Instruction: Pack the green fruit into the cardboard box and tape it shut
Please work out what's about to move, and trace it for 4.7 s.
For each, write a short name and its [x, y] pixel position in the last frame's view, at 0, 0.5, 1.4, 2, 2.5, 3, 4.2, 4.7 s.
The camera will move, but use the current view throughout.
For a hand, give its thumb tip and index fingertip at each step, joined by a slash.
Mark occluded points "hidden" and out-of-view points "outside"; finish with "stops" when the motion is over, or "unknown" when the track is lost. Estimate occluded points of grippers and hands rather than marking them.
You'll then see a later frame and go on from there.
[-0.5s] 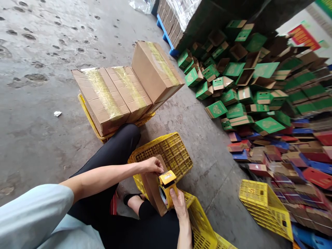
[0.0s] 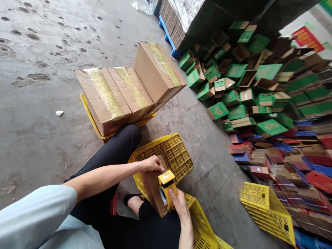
yellow tape dispenser: [168, 189] [168, 190] [167, 189] [163, 183] [163, 183] hidden [166, 187] [170, 188]
left hand: [168, 174]/[162, 172] [170, 173]/[162, 171] [154, 149]/[153, 150] [149, 146]/[150, 148] [150, 150]/[148, 150] [151, 156]/[151, 156] [157, 173]/[159, 157] [158, 171]/[160, 157]
right hand: [170, 187]/[169, 195] [172, 188]/[169, 199] [167, 184]/[169, 195] [162, 178]/[166, 188] [162, 179]/[166, 189] unknown

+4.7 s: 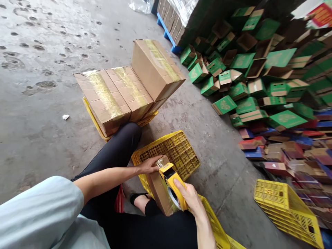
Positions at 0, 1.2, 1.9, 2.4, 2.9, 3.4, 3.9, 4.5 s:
small brown cardboard box: [161, 185] [164, 186] [164, 188] [164, 189] [166, 190] [168, 193] [167, 188] [167, 188]
yellow tape dispenser: [174, 186] [176, 192] [178, 199] [178, 200] [181, 211] [179, 210] [179, 210] [181, 219]
left hand: [162, 170]/[163, 156] [162, 177]/[167, 161] [158, 187]/[170, 166] [159, 189]/[174, 170] [158, 188]/[174, 170] [159, 191]/[174, 173] [160, 200]/[177, 183] [159, 202]/[177, 184]
right hand: [174, 179]/[176, 191] [176, 184]/[176, 197] [178, 192]/[178, 204] [179, 194]/[180, 206] [181, 204]/[183, 216] [178, 202]/[181, 218] [178, 204]/[180, 218] [180, 212]/[183, 227]

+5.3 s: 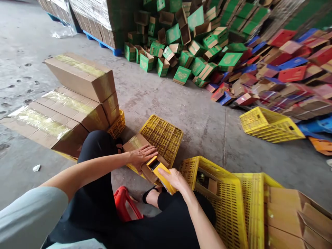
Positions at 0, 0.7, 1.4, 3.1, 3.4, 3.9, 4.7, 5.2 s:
yellow tape dispenser: [162, 175] [167, 180] [174, 189] [190, 212] [180, 202] [174, 193] [172, 190] [176, 193]
left hand: [144, 174]/[158, 153] [150, 180]/[160, 158] [149, 181]/[160, 158] [156, 190]/[167, 174] [156, 189]/[167, 174] [155, 190]/[166, 174] [149, 150]/[146, 138] [143, 143]/[135, 147]
right hand: [161, 170]/[165, 180] [164, 173]/[169, 185] [171, 180]/[176, 193] [185, 203]/[193, 219] [176, 193]/[181, 208] [169, 185]/[174, 194] [170, 181]/[171, 193] [173, 183]/[180, 195]

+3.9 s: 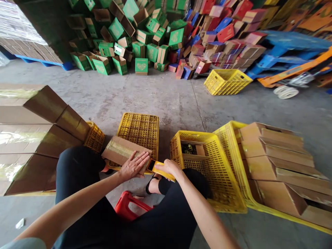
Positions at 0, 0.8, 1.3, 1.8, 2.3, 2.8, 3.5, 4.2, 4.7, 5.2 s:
small brown cardboard box: [127, 154] [132, 155] [129, 154] [124, 157] [114, 161] [124, 155] [125, 155] [126, 159] [126, 158] [123, 162]
yellow tape dispenser: [162, 170] [161, 169] [162, 169] [173, 159] [148, 154] [155, 165] [154, 168] [156, 172] [149, 165] [122, 151]
left hand: [145, 176]/[149, 157] [127, 145]/[120, 135] [117, 141]/[113, 148] unknown
right hand: [156, 166]/[163, 171] [155, 162]/[161, 171] [157, 162]/[166, 169] [163, 154]/[179, 159] [138, 148]/[151, 154] [147, 154]/[160, 165] [149, 161]/[162, 170] [152, 166]/[162, 175] [143, 161]/[155, 168] [116, 146]/[124, 154]

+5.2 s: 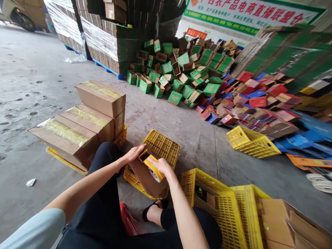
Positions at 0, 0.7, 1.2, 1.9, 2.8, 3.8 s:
yellow tape dispenser: [152, 165] [146, 165] [146, 166] [150, 171] hidden [162, 184]
left hand: [145, 145]/[146, 146] [137, 151]/[140, 150] [138, 166]/[139, 151] [137, 181]/[142, 157] [138, 182]/[145, 161] [141, 189]/[149, 168]
right hand: [149, 159]/[153, 169] [141, 159]/[146, 168] [142, 160]/[147, 169] [146, 165]/[150, 172] unknown

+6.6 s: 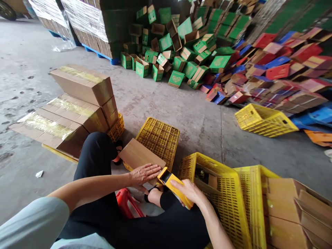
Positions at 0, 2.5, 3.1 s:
small brown cardboard box: [141, 160] [154, 174] [143, 173]
yellow tape dispenser: [175, 187] [182, 185] [165, 174]
left hand: [149, 192]/[161, 172] [145, 151]/[144, 156] [143, 182]/[155, 151]
right hand: [173, 180]/[178, 192] [173, 176]/[188, 193] [160, 164]/[170, 181]

